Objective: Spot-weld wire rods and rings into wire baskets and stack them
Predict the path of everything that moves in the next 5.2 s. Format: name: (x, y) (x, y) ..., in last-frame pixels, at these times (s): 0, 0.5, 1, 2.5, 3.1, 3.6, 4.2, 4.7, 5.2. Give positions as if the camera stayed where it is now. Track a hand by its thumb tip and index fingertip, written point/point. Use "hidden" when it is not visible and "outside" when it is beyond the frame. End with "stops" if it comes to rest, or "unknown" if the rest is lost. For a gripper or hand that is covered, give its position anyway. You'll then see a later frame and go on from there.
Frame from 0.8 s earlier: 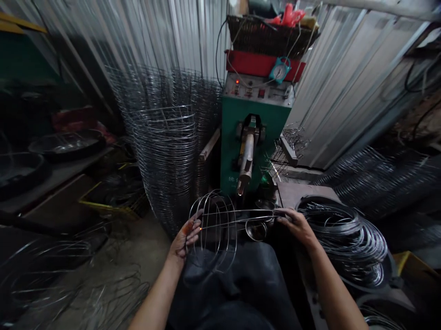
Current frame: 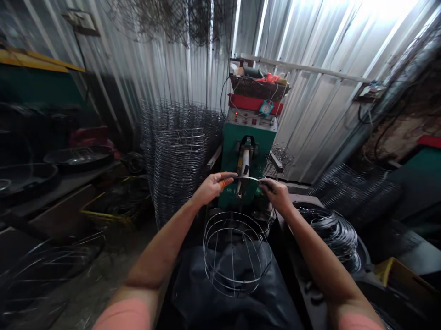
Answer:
round wire basket: (236, 255) (233, 280) (235, 285) (239, 262) (240, 258) (240, 260) (241, 261) (242, 258) (240, 261)
curved wire handle: (245, 179) (235, 201) (237, 204) (239, 195) (238, 194) (238, 194) stops
left hand: (235, 181)/(237, 176) (231, 202)/(231, 201) (229, 206)/(234, 204) (233, 196)/(236, 196) (232, 195)/(233, 192) (201, 268)/(211, 279) (208, 260)/(214, 267) (208, 264)/(214, 270) (208, 260)/(212, 269)
right hand: (259, 184)/(256, 182) (249, 207)/(247, 207) (248, 212)/(243, 205) (248, 200)/(245, 199) (273, 213)/(272, 213) (310, 256)/(306, 256) (251, 199)/(251, 203) stops

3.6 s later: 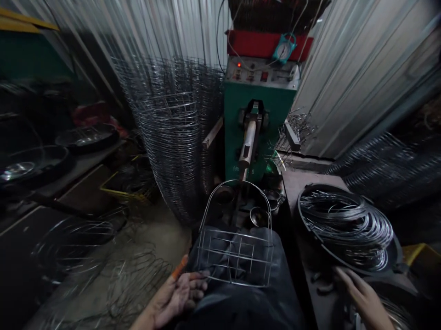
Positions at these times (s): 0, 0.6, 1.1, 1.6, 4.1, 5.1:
round wire basket: (236, 257) (237, 258) (238, 255) (235, 259) (218, 234) (216, 217)
curved wire handle: (238, 181) (237, 181) (237, 181) (235, 181) (243, 203) (244, 191)
left hand: (191, 266)/(202, 275) (201, 254)/(207, 261) (201, 257)/(206, 266) (200, 254)/(205, 265) (219, 243)/(208, 228) (217, 220)/(207, 209)
right hand: (323, 261)/(317, 257) (254, 187)/(255, 190) stops

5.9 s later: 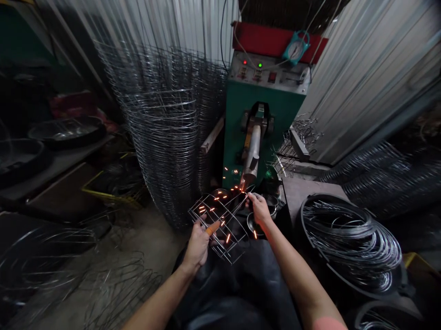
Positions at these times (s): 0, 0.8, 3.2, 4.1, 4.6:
round wire basket: (218, 226) (215, 226) (222, 237) (218, 234) (219, 230)
curved wire handle: (241, 201) (238, 197) (255, 210) (250, 204) (250, 199)
left hand: (219, 223)/(207, 215) (220, 226)/(207, 218) (215, 241)/(209, 234) (207, 235)/(206, 229) (209, 228)/(207, 224)
right hand: (248, 191)/(248, 197) (246, 226)/(243, 227) unknown

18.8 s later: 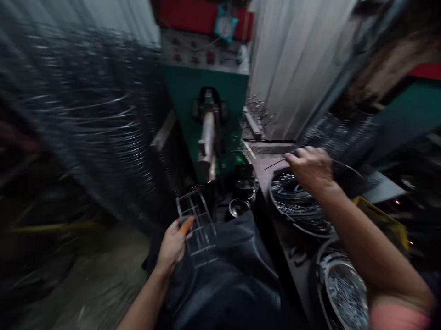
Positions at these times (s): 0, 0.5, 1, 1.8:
round wire basket: (196, 225) (185, 213) (195, 205) (196, 201)
curved wire handle: (314, 159) (217, 190) (224, 183) (224, 180)
left hand: (195, 223)/(192, 220) (184, 200)/(183, 201) (196, 191)/(193, 192) (196, 187)/(193, 189)
right hand: (289, 163)/(284, 164) (225, 187)/(223, 187) (230, 182)/(228, 183) (229, 179)/(228, 180)

